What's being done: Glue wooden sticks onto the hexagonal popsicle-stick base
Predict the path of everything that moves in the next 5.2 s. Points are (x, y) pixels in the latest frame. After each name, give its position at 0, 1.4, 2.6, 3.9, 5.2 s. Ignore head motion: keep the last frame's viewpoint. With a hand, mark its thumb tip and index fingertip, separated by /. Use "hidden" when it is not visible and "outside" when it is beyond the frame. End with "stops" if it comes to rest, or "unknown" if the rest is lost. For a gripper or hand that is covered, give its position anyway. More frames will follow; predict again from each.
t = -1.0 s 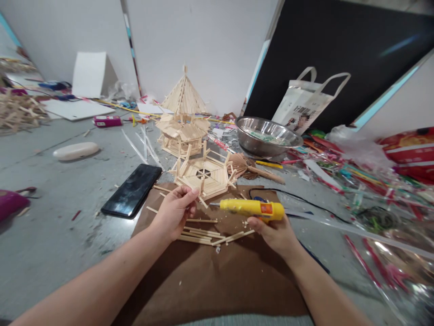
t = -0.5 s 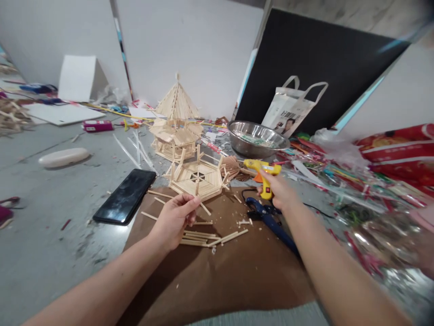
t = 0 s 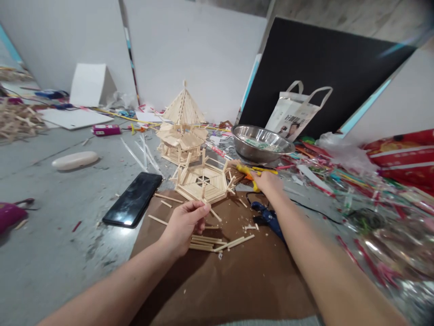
thin wooden stick: (212, 212) (223, 202) (212, 201) stops
left hand: (210, 205)/(206, 210) (195, 191)/(193, 208) (197, 205)/(200, 195) stops
right hand: (251, 171)/(257, 178) (226, 199)/(226, 202) (222, 195)/(221, 198) stops

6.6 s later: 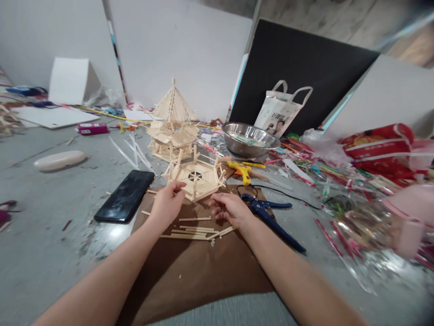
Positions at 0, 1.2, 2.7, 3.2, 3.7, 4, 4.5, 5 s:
yellow hot glue gun: (242, 170) (242, 170) (242, 170) (242, 170) (242, 170) (243, 172) (248, 166) (260, 186)
short wooden stick: hidden (241, 218) (214, 212) (212, 212) (205, 207) (215, 224) (215, 225) (207, 212)
left hand: (184, 192)/(185, 186) (196, 223)/(193, 224) (207, 211)/(206, 216) (211, 210)/(210, 211) (211, 210)/(209, 215) (216, 226)/(213, 233) (214, 227)/(212, 232) (205, 215)/(205, 219)
right hand: (213, 197)/(213, 199) (244, 218)/(242, 217) (219, 212)/(218, 209) (215, 213)/(215, 212) (237, 191)/(236, 191) (248, 171)/(251, 174) (246, 169)/(246, 172) (249, 198)/(247, 192)

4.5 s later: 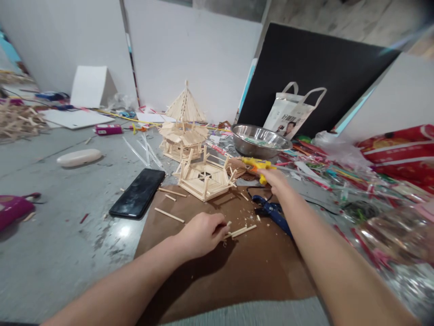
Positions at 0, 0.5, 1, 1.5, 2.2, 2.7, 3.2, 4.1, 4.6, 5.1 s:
yellow hot glue gun: (260, 168) (276, 186) (259, 199) (257, 202) (255, 202) stops
short wooden stick: (227, 225) (218, 211) (215, 210) stops
left hand: (227, 227)/(225, 232) (217, 215)/(217, 218) (214, 212)/(212, 215) stops
right hand: (257, 170)/(257, 173) (263, 198)/(261, 192) (253, 208)/(251, 211) (251, 211)/(253, 216) (249, 209)/(253, 216) (249, 210)/(253, 217) (249, 210)/(254, 217) (247, 212)/(250, 215) stops

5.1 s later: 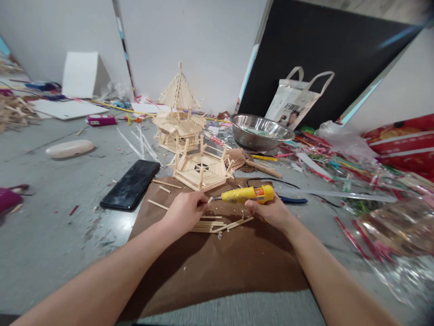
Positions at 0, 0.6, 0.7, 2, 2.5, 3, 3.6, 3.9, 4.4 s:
yellow hot glue gun: (250, 194) (248, 195) (248, 196) (256, 190) (263, 159) (250, 165) (250, 168) stops
short wooden stick: (209, 201) (208, 203) (209, 204) (209, 198) (210, 195) (205, 194) (203, 192) stops
left hand: (208, 204)/(207, 207) (209, 207)/(207, 210) (210, 207)/(207, 210) (214, 201)/(208, 207) (214, 199)/(211, 205) (209, 196)/(208, 201) (204, 192)/(205, 198) (204, 192)/(205, 197) (189, 186)/(191, 182)
right hand: (244, 202)/(245, 204) (242, 204)/(241, 202) (243, 204)/(241, 203) (251, 197)/(252, 202) (260, 153)/(256, 159) (253, 159)/(259, 165) (206, 197)/(207, 196) (206, 197)/(204, 198) (210, 193)/(209, 194)

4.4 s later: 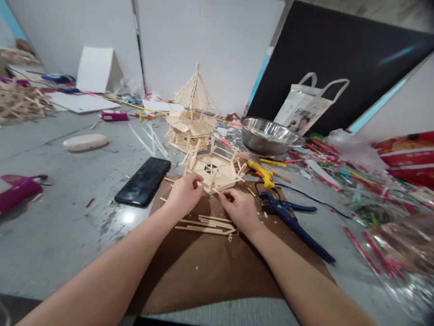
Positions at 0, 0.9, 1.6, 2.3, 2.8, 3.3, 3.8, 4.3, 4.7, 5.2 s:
left hand: (202, 187)/(203, 183) (211, 191)/(211, 185) stops
right hand: (222, 195)/(220, 196) (220, 193)/(217, 192) (218, 191)/(214, 190) stops

